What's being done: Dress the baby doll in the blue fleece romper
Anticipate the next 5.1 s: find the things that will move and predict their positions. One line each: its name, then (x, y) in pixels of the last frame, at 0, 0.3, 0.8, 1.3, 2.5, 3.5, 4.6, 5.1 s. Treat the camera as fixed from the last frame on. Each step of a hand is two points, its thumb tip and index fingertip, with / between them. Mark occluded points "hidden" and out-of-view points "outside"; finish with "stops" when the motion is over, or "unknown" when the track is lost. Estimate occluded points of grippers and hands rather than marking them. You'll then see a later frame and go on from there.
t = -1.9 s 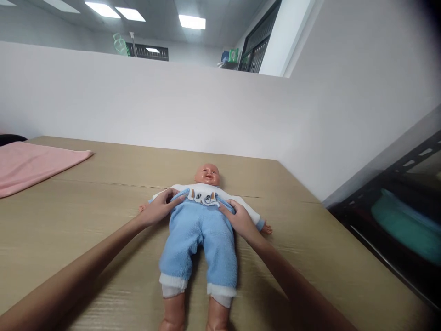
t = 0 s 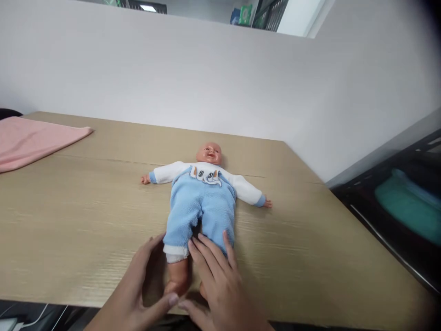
blue fleece romper: (202, 206) (202, 209) (203, 209) (203, 215) (205, 214) (199, 209) (203, 211) (204, 211)
left hand: (172, 286)/(166, 236) (169, 290)/(169, 251) (197, 311)/(199, 259) (197, 284)/(206, 268) (178, 181)/(177, 183) (170, 164)/(170, 170) (191, 159)/(190, 169) (190, 163)/(192, 167)
right hand: (176, 302)/(183, 244) (178, 284)/(184, 253) (209, 303)/(236, 258) (214, 291)/(225, 273) (174, 174)/(168, 171) (182, 172)/(187, 174) (193, 160)/(195, 165) (197, 161)/(199, 164)

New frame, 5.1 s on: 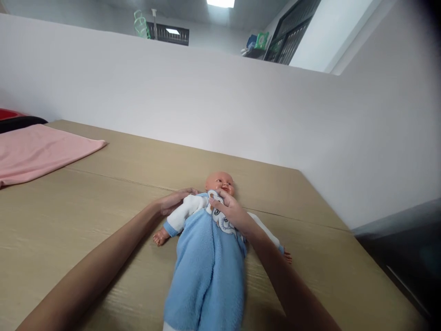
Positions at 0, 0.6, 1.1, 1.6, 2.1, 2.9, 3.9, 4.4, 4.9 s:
left hand: (198, 192)/(200, 197) (200, 196)/(195, 199) (199, 200)/(198, 203) (179, 190)/(182, 190) (248, 228)/(243, 222) (262, 234)/(251, 227) (245, 213)/(241, 212) (234, 209)/(239, 207) (232, 209)/(235, 210)
right hand: (207, 198)/(208, 198) (207, 200)/(210, 204) (214, 206)/(217, 211) (258, 241)/(259, 226) (279, 247)/(285, 235) (246, 243)/(244, 232) unknown

